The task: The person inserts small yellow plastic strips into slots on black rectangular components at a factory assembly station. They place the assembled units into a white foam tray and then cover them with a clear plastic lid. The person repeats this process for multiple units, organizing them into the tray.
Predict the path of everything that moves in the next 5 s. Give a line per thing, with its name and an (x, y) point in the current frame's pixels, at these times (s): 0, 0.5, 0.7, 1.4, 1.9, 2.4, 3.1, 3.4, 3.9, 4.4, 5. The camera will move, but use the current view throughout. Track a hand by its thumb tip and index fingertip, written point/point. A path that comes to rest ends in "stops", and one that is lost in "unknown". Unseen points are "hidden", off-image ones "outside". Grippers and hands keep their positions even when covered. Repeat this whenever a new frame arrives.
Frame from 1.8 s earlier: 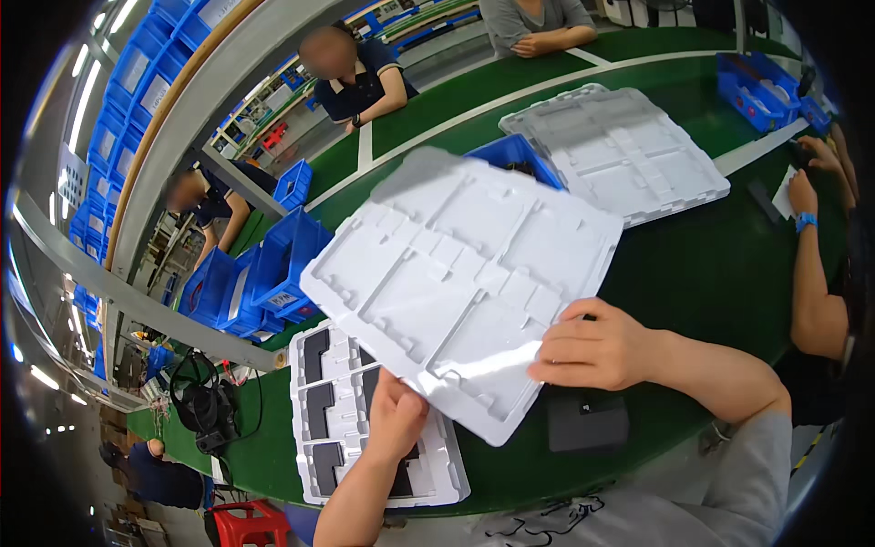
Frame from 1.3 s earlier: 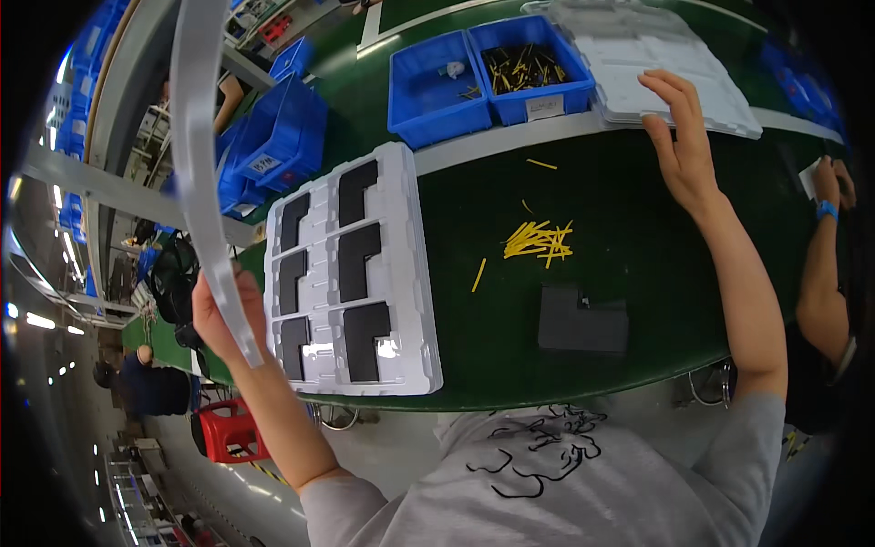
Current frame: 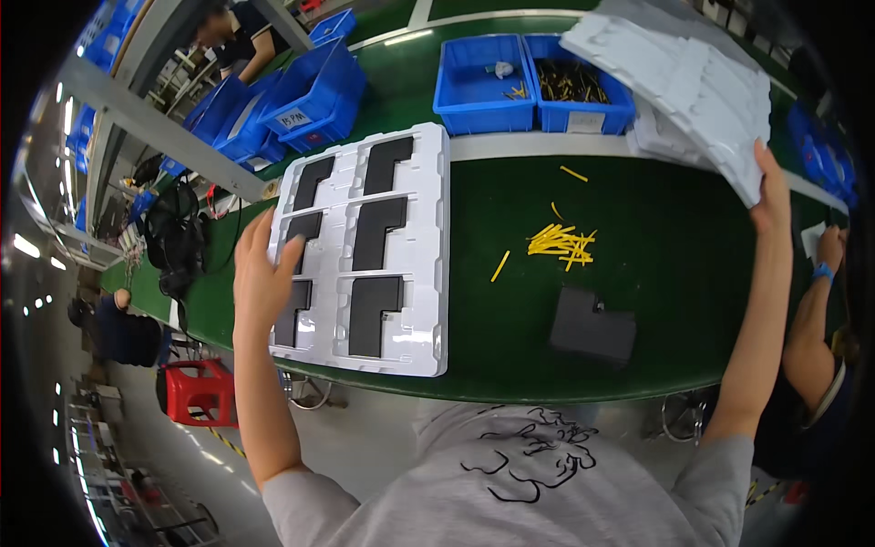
empty white plastic tray: (680, 90) (712, 111) stops
stack of white trays with black components: (355, 249) (363, 240) (355, 266) (348, 266) (354, 257) (357, 258) (369, 259) (378, 266) (364, 257) (441, 107) (521, 71)
left hand: (292, 244)/(272, 216) (276, 315)/(273, 321) (291, 335)/(282, 340) (305, 349)/(292, 341) (286, 353)/(285, 344) (273, 349)/(277, 338) (280, 347)/(281, 343) (265, 347)/(270, 339) (270, 353)/(265, 337) (294, 210)/(292, 189) (422, 98)/(413, 94)
right hand: (756, 140)/(741, 134) (780, 157)/(781, 145) (636, 215)/(622, 186) (459, 267)/(480, 218) unknown

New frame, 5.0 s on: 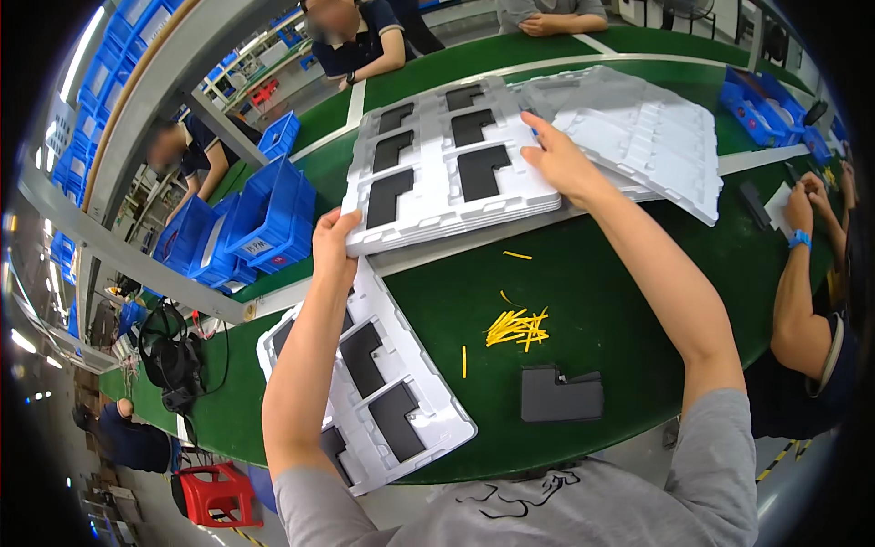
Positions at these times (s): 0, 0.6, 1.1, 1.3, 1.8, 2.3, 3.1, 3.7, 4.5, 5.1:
empty white plastic tray: (645, 137) (645, 137) (645, 137) (645, 137) (645, 137) (645, 137) (645, 137) (649, 146) (452, 362) (314, 405)
single white tray with black components: (362, 383) (362, 383) (333, 416) (316, 444) (156, 451) (133, 295) (178, 235) (163, 245) hidden hidden
left hand: (355, 212)/(348, 207) (291, 457)/(269, 448) (360, 483)/(363, 461) (339, 512)/(331, 487) (175, 502)/(170, 484) (129, 300)/(130, 293) (160, 274)/(152, 286) (147, 307)/(140, 309) (249, 387)/(343, 314) (251, 446)/(249, 414)
right hand: (521, 149)/(522, 118) (465, 325)/(434, 292) (418, 431)/(378, 387) (409, 453)/(362, 409) (479, 380)/(422, 325) (660, 328)/(660, 266) (660, 344)/(670, 292) (674, 199)/(680, 175) (642, 387)/(635, 390) (575, 314)/(562, 288)

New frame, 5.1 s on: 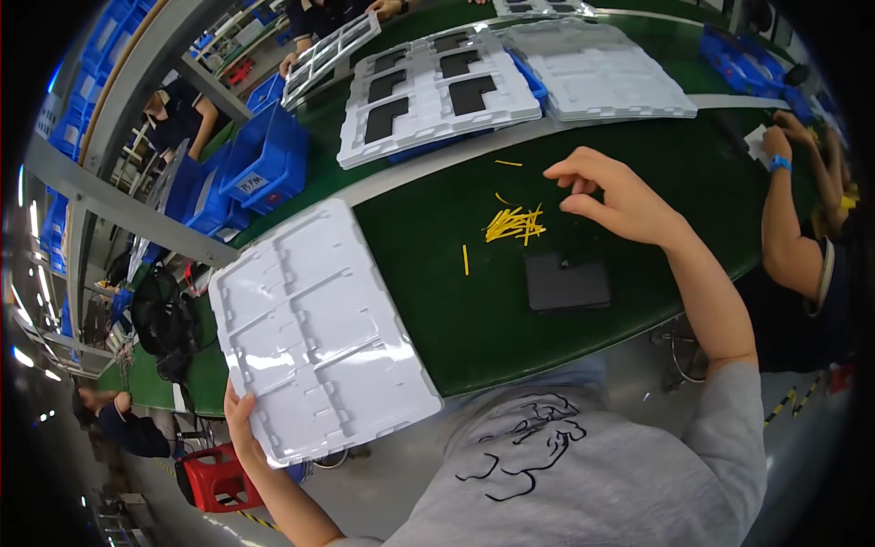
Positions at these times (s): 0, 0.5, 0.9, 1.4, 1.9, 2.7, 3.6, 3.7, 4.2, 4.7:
empty white plastic tray: (314, 335) (372, 263) stops
stack of white trays with black components: (431, 93) (431, 93) (431, 93) (431, 93) (431, 93) (417, 71) (420, 68) (426, 69) (438, 94) (437, 98)
handful of yellow and black strips: hidden hidden hidden hidden hidden hidden (518, 84) (538, 89) (566, 156) (555, 161)
left hand: (251, 392)/(247, 362) (320, 315)/(307, 263) (580, 280)/(609, 218) (606, 275)/(637, 227) (614, 295)/(637, 268) (384, 120)/(378, 101) (390, 106)/(384, 91) (393, 107)/(386, 91) (420, 159)/(412, 136) (539, 329)/(532, 251)
right hand: (571, 205)/(556, 180) (483, 188)/(482, 184) (417, 28)/(416, 36) outside (496, 17)/(494, 21) (503, 86)/(499, 77) (497, 47)/(494, 54) (507, 56)/(505, 62) (564, 168)/(551, 147) (558, 159)/(555, 153)

